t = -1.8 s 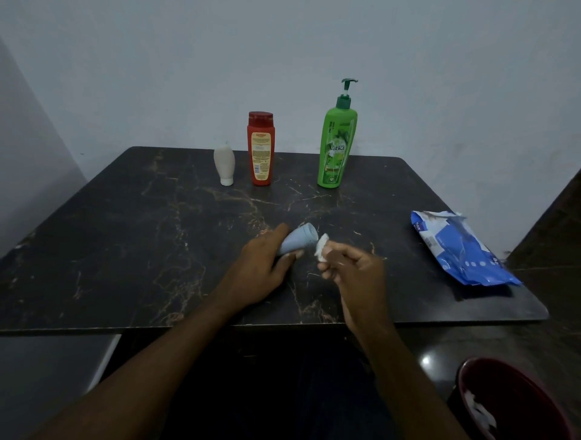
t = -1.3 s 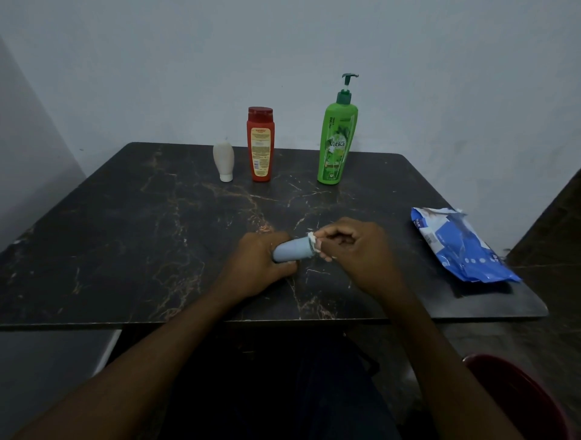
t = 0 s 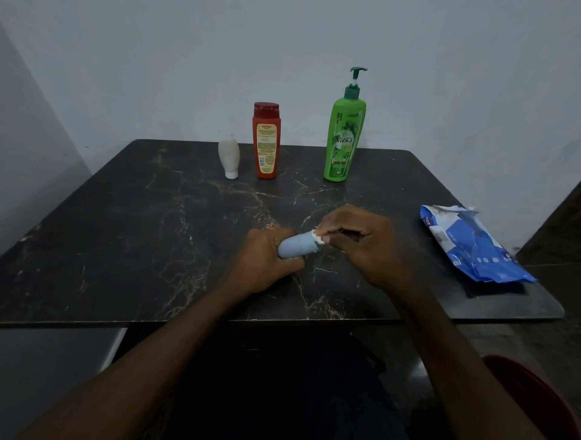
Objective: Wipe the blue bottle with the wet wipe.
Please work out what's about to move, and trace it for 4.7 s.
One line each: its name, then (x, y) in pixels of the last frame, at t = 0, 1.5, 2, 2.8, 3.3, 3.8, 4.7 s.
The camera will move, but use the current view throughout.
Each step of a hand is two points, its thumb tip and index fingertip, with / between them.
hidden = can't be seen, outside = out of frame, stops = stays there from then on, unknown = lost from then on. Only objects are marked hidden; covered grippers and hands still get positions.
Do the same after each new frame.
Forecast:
small blue bottle: (291, 248) (296, 249) (295, 249) (293, 234) (297, 180) (312, 151) (308, 156)
white wet wipe: (318, 238) (323, 248) (322, 244) (324, 229) (330, 206) (331, 182) (333, 180)
left hand: (305, 260)/(304, 251) (302, 260)/(299, 246) (302, 261)/(301, 246) (299, 246)/(293, 231) (292, 184)/(289, 170) (304, 146)/(310, 136) (304, 155)/(308, 141)
right hand: (325, 232)/(319, 223) (326, 250)/(323, 243) (323, 245)/(322, 239) (324, 232)/(324, 227) (331, 207)/(330, 207) (333, 181)/(332, 183) (337, 181)/(335, 181)

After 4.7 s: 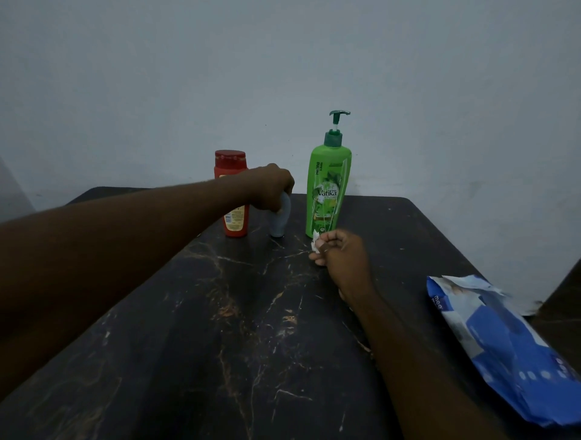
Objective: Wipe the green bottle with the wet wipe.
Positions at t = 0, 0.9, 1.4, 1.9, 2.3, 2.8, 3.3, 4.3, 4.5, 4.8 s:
white wet wipe: (315, 240) (342, 231) (365, 249) (364, 342) (360, 337) (351, 334) (300, 349) (210, 374) (218, 377) (347, 336)
green pump bottle: (327, 188) (331, 189) (304, 224) (274, 334) (274, 345) (269, 339) (278, 341) (285, 346) (290, 343) (289, 348)
left hand: (280, 209)/(286, 192) (354, 151)/(336, 141) (295, 167)/(277, 172) (215, 310)/(223, 305) (207, 322)/(232, 309) (198, 339)/(198, 315) (208, 343)/(217, 316) (217, 347)/(222, 326) (220, 345)/(225, 324) (221, 348)/(227, 323)
right hand: (320, 242)/(318, 241) (345, 235)/(343, 232) (368, 258)/(362, 252) (370, 340)/(368, 331) (375, 345)/(371, 336) (363, 339)/(362, 327) (315, 352)/(312, 357) (222, 386)/(217, 382) (232, 379)/(232, 372) (358, 345)/(358, 331)

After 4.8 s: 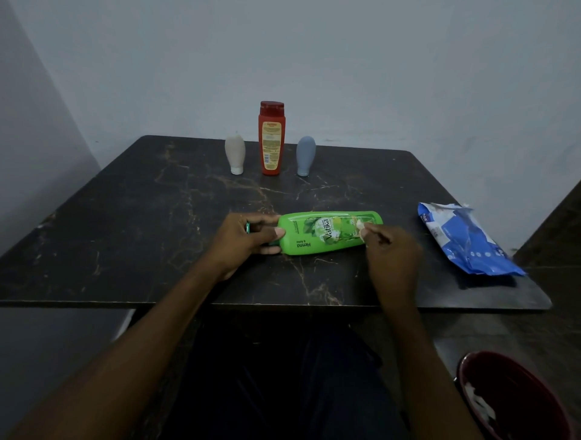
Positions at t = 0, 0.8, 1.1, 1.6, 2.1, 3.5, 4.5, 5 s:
white wet wipe: (361, 227) (365, 223) (373, 220) (362, 217) (312, 219) (281, 233) (336, 214) (390, 220)
left hand: (281, 231)/(282, 219) (280, 234)/(284, 220) (280, 233)/(283, 219) (284, 236)/(286, 218) (284, 239)/(286, 219) (287, 248)/(290, 232) (290, 249)/(290, 232) (292, 250)/(292, 234)
right hand: (368, 230)/(368, 224) (373, 228)/(370, 223) (382, 224)/(379, 221) (373, 218)/(367, 230) (324, 223)/(320, 218) (294, 249)/(289, 229) (346, 231)/(343, 214) (398, 235)/(394, 236)

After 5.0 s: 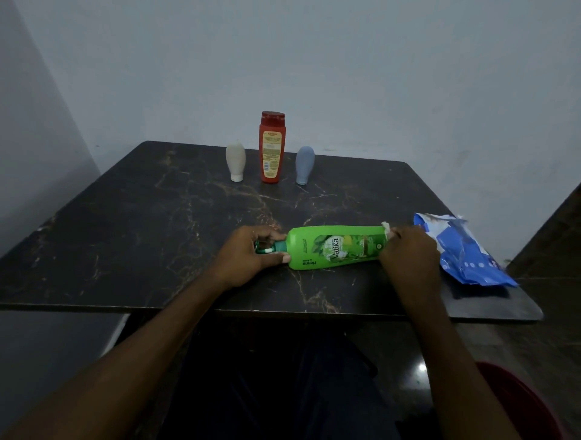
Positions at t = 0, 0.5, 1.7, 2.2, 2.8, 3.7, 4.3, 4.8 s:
white wet wipe: (387, 230) (314, 225) (289, 245) (372, 221) (343, 227) (294, 258) (356, 243) (290, 258)
left hand: (291, 258)/(291, 242) (286, 256)/(291, 237) (284, 252)/(291, 235) (284, 257)/(291, 234) (284, 252)/(289, 231) (282, 254)/(287, 233) (281, 250)/(285, 236) (287, 260)/(288, 240)
right hand: (394, 245)/(391, 245) (323, 233)/(319, 226) (299, 246)/(291, 240) (384, 227)/(377, 223) (353, 231)/(347, 238) (307, 266)/(303, 260) (365, 248)/(361, 245) (298, 262)/(297, 264)

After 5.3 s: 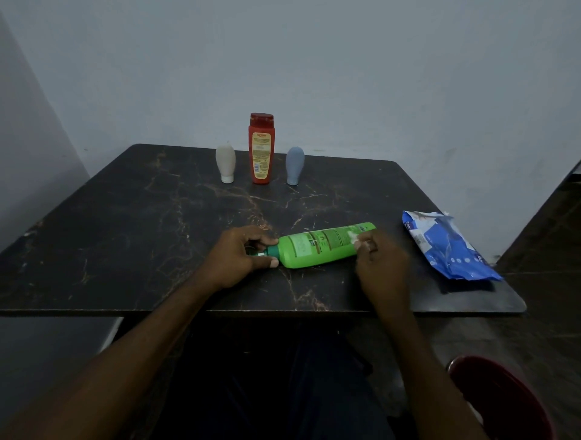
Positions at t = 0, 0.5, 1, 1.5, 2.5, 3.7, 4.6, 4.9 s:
white wet wipe: (355, 239) (354, 243) (353, 242) (368, 238) (289, 252) (299, 251) (289, 241) (340, 228)
green pump bottle: (320, 246) (322, 249) (322, 248) (323, 247) (325, 245) (337, 246) (333, 244) (329, 246)
left hand: (274, 263)/(276, 242) (273, 264)/(275, 245) (275, 266)/(275, 245) (275, 265)/(275, 245) (276, 266)/(274, 246) (289, 262)/(280, 254) (293, 261)/(283, 253) (292, 258)/(285, 248)
right hand: (365, 244)/(359, 242) (366, 249)/(357, 249) (363, 247)/(358, 240) (375, 238)/(376, 239) (295, 253)/(291, 253) (306, 250)/(300, 248) (300, 239)/(294, 234) (350, 229)/(344, 226)

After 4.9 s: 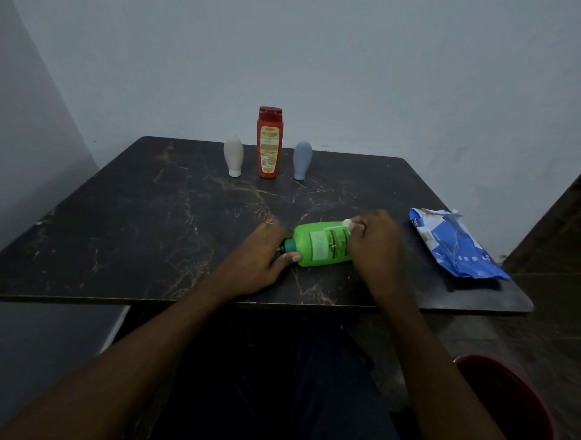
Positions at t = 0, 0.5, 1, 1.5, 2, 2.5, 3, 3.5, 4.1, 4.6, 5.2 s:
white wet wipe: (348, 224) (354, 221) (347, 221) (336, 218) (317, 218) (344, 213) (313, 219) (351, 224) (332, 236) (367, 236) (373, 229)
right hand: (357, 225)/(351, 222) (366, 222)/(360, 220) (355, 222)/(353, 220) (348, 218)/(341, 216) (325, 215)/(319, 211) (353, 220)/(346, 210) (324, 228)/(320, 218) (358, 232)/(354, 228) (339, 244)/(335, 238) (374, 243)/(368, 245) (382, 233)/(376, 229)

